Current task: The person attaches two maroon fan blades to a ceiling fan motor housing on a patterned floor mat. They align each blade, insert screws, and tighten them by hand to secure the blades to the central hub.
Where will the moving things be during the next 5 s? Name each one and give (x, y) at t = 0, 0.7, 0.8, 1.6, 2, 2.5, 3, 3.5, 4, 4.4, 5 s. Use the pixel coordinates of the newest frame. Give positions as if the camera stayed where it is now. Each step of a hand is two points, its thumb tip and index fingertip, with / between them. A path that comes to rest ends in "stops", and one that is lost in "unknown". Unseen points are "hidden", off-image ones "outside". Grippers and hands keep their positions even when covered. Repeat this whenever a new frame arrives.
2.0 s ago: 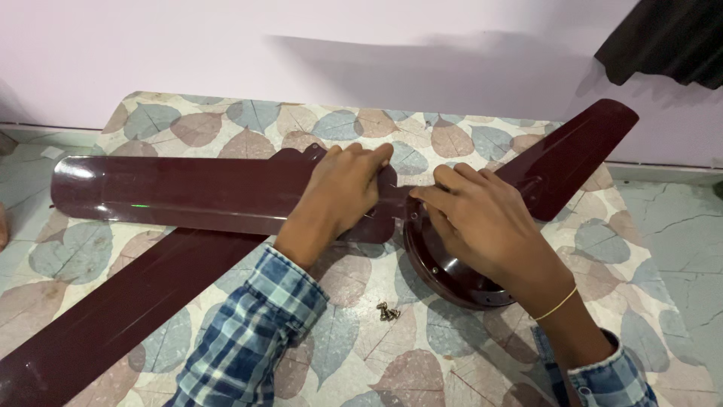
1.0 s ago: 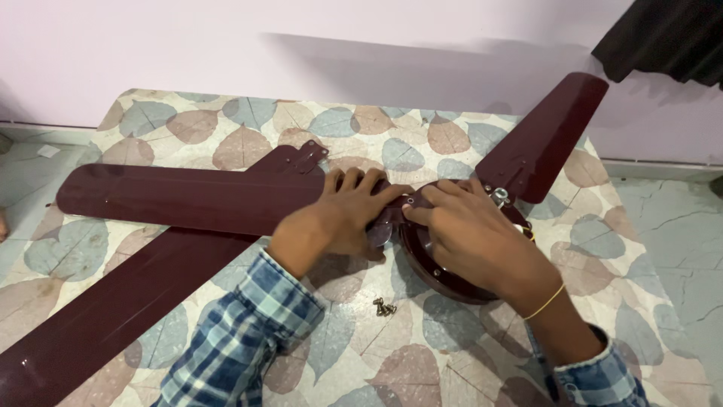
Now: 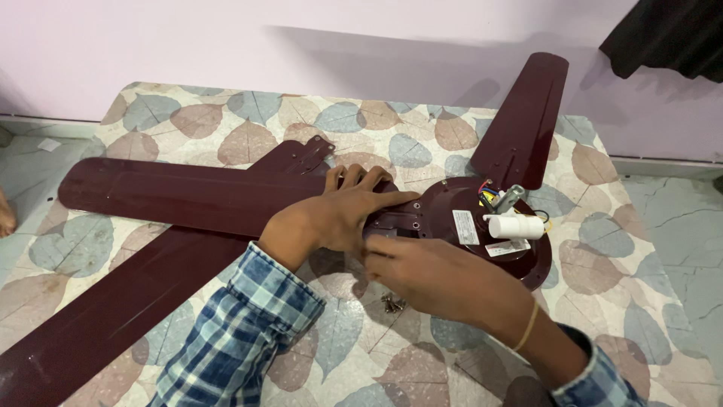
maroon fan blade: (232, 201) (232, 204) (233, 203) (236, 204) (237, 203) (233, 210) (235, 209) (236, 220) (218, 224) (209, 226) (207, 235)
small metal screw: hidden hidden hidden hidden hidden (469, 166) (452, 190) (453, 183) (418, 206) hidden hidden
left hand: (360, 273)/(416, 196) (358, 296)/(422, 197) (356, 299)/(423, 195) (357, 290)/(418, 199) (356, 282)/(417, 201) (358, 281)/(421, 202) (362, 282)/(424, 204) (366, 285)/(427, 202) (364, 285)/(412, 200) (358, 283)/(415, 200) (360, 264)/(404, 197)
right hand: (387, 280)/(376, 272) (389, 308)/(384, 299) (387, 308)/(383, 295) (396, 319)/(393, 300) (423, 207)/(425, 201) (479, 176)/(471, 166) (456, 200)/(453, 194) (461, 190)/(457, 182) (424, 210)/(418, 201) (430, 209)/(418, 202) (424, 211)/(428, 206)

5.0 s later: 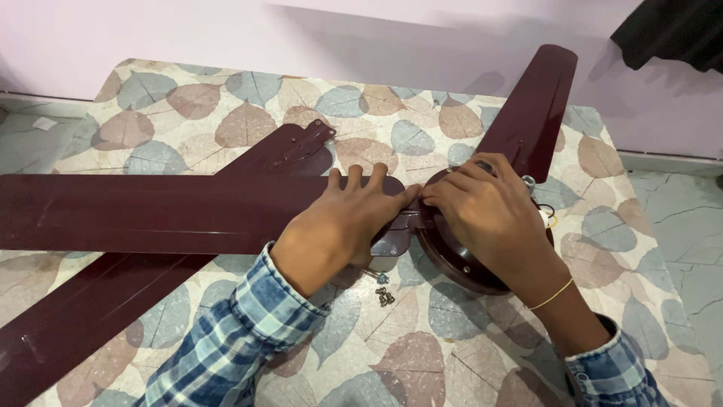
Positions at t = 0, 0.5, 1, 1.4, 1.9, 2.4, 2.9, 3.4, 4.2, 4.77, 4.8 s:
maroon fan blade: (201, 215) (200, 214) (199, 214) (200, 214) (201, 207) (201, 211) (206, 208) (207, 214) (213, 216) (223, 206) (223, 207)
left hand: (361, 252)/(410, 184) (362, 255)/(412, 183) (365, 245)/(412, 180) (363, 250)/(413, 183) (386, 261)/(411, 183) (371, 232)/(408, 183) (359, 240)/(414, 178) (360, 243)/(416, 174) (371, 263)/(418, 175) stops

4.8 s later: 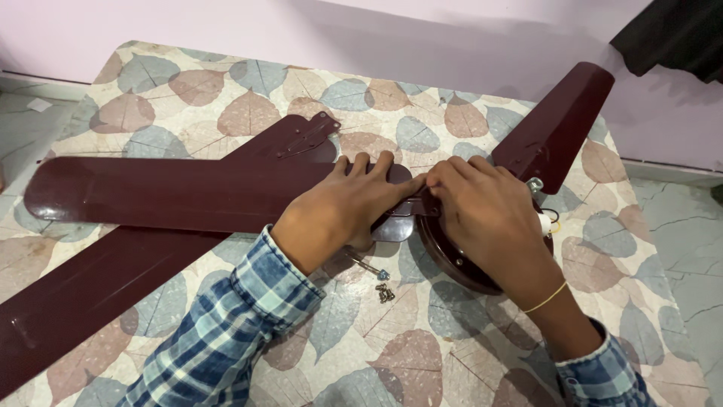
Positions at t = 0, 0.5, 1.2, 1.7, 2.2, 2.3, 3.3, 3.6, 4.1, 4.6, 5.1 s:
maroon fan blade: (226, 196) (224, 195) (229, 191) (231, 182) (237, 174) (238, 175) (237, 171) (222, 165) (242, 158) (236, 158) (234, 157)
small screwdriver with blue end: (369, 267) (369, 267) (369, 267) (369, 267) (369, 267) (369, 267) (449, 175) (478, 142) (468, 131) (457, 140) (443, 145)
left hand: (370, 258)/(418, 174) (362, 255)/(417, 176) (366, 261)/(418, 176) (358, 268)/(423, 179) (359, 268)/(424, 177) (364, 267)/(427, 175) (369, 260)/(423, 161) (400, 156)/(400, 143) (363, 199)/(367, 252) (363, 201)/(371, 261) (382, 210)/(389, 197)
right hand: (434, 193)/(436, 186) (428, 190)/(440, 184) (435, 196)/(439, 183) (423, 185)/(442, 183) (424, 188)/(443, 184) (410, 204)/(425, 199) (430, 249)/(421, 236) (467, 159)/(467, 144) (451, 148)/(453, 138) (452, 154)/(453, 142) (440, 158)/(443, 148)

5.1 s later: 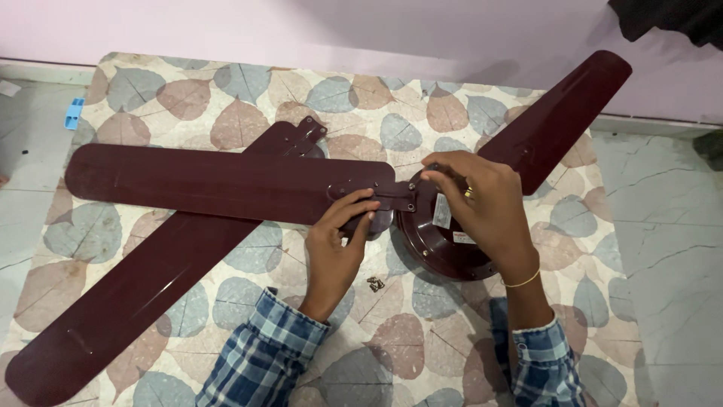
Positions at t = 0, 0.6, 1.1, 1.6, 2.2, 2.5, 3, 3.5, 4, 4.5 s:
left hand: (372, 214)/(379, 201) (371, 217)/(378, 206) (369, 220)/(378, 216) stops
right hand: (423, 173)/(426, 160) (418, 173)/(419, 162) (410, 169)/(427, 166) (415, 174)/(414, 162) (402, 180)/(426, 173) (397, 176)/(448, 189) (410, 171)/(431, 174) (444, 177)/(444, 169) (431, 178)/(425, 175) (427, 183)/(423, 176)

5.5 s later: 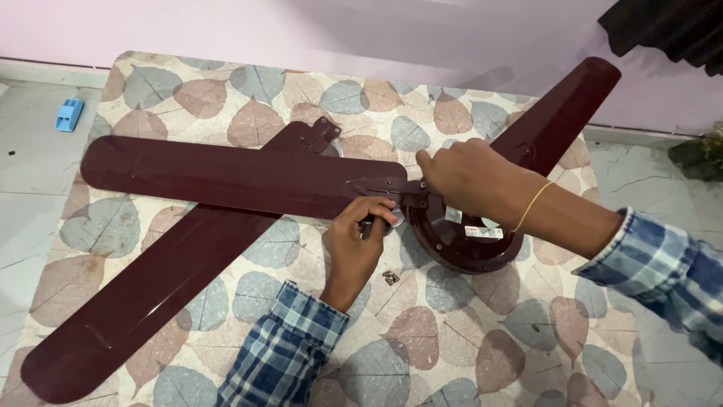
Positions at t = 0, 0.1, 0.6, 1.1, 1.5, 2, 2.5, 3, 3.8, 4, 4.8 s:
right hand: (446, 185)/(440, 167) (441, 180)/(439, 173) (443, 192)/(450, 186) (444, 184)/(463, 189) (437, 184)/(435, 172) (444, 187)/(434, 181) (430, 183)/(451, 186) (440, 179)/(435, 171) (426, 184)/(443, 181) (423, 184)/(441, 182) (449, 184)/(438, 174)

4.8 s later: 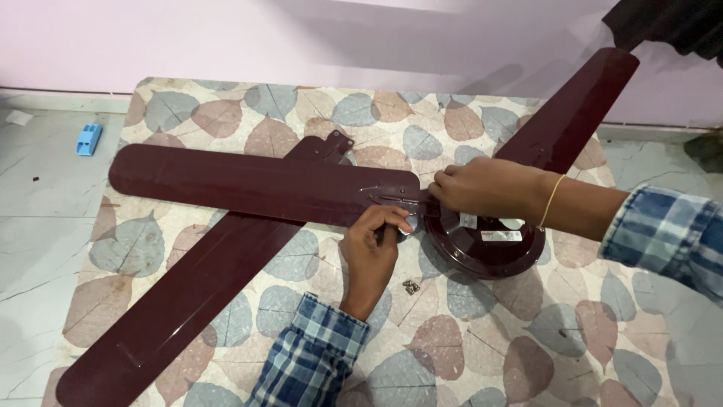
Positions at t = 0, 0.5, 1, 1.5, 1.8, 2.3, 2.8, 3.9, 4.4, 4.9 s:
maroon fan blade: (269, 187) (269, 185) (267, 187) (266, 187) (269, 184) (271, 184) (270, 183) (274, 180) (274, 182) (277, 173)
left hand: (396, 223)/(408, 226) (394, 223)/(409, 228) (392, 222)/(408, 230) (394, 222)/(406, 231) (397, 222)/(408, 231) (395, 224)/(408, 233) (394, 221)/(410, 233) (395, 220)/(404, 224) (396, 215)/(403, 203) (398, 214)/(401, 205)
right hand: (459, 191)/(448, 181) (458, 192)/(459, 183) (454, 198)/(450, 189) (434, 184)/(449, 185) (450, 181)/(459, 195) (452, 189)/(443, 183) (445, 193)/(451, 188) (448, 182)/(467, 186) (432, 264)/(470, 231) (455, 270)/(480, 264)

